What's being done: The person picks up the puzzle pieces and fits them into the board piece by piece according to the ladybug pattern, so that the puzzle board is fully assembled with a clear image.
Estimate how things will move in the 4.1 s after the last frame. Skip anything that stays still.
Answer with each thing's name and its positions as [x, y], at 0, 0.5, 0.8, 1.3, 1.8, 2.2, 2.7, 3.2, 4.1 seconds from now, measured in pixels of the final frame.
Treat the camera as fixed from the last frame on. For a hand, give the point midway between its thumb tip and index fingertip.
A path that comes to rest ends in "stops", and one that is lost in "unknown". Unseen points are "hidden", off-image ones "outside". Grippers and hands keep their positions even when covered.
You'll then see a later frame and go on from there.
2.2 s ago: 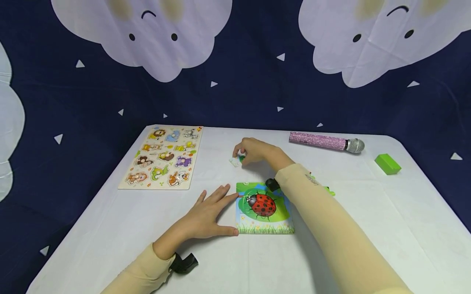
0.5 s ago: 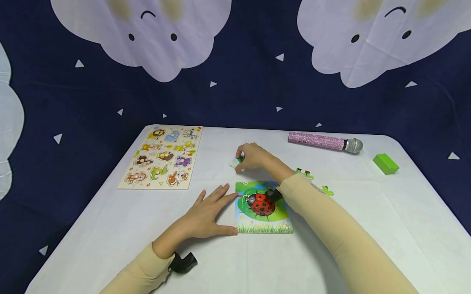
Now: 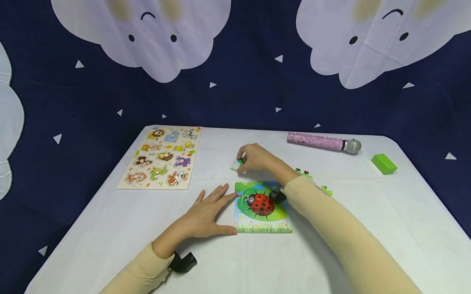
white and dark green jigsaw piece: [237, 164] [239, 165] [239, 169] [245, 175] [246, 187] [248, 193] [252, 199] [251, 209] [248, 219]
right hand: [238, 166] [240, 167] [240, 171] [244, 179] [249, 188] [252, 196] [256, 201] [255, 212] [251, 221]

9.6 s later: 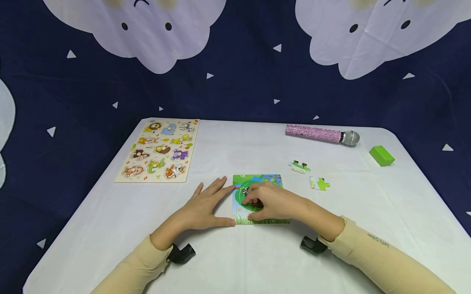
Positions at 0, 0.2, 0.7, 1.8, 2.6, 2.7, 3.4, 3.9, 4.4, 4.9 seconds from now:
green jigsaw piece with red tab: [300, 167] [300, 167] [300, 167] [300, 167] [299, 168] [299, 167] [298, 168] [296, 169] [295, 171] [292, 173]
right hand: [246, 213] [246, 213] [255, 194] [295, 165] [299, 169] [298, 169] [299, 170] [298, 172] [296, 173] [293, 176]

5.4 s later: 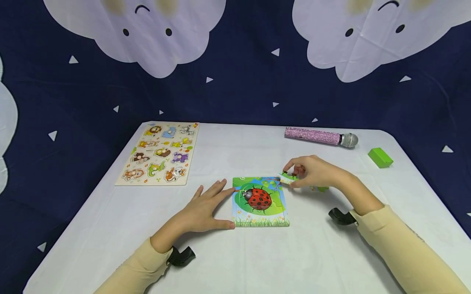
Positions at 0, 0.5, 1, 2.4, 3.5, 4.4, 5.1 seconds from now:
green jigsaw piece with red tab: [288, 178] [282, 183] [278, 188] [266, 212] [259, 215] stops
right hand: [288, 180] [284, 184] [280, 189] [267, 215] [259, 219] stops

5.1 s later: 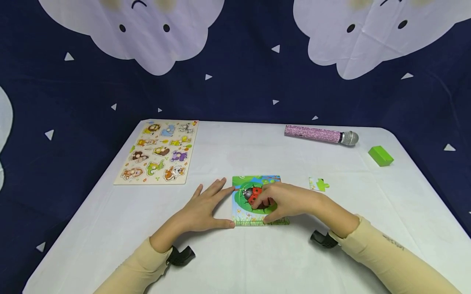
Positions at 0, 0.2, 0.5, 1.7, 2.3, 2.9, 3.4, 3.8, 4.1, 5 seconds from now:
right hand: [260, 218] [260, 218] [260, 217] [289, 193] [309, 191] [316, 187] stops

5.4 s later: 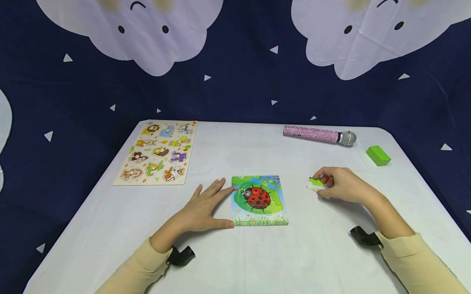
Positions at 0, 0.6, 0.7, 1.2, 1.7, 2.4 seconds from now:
white and lime green jigsaw piece: [316, 185] [303, 188] [301, 189] [292, 194] [285, 199] hidden
right hand: [316, 188] [307, 191] [306, 192] [296, 197] [290, 201] unknown

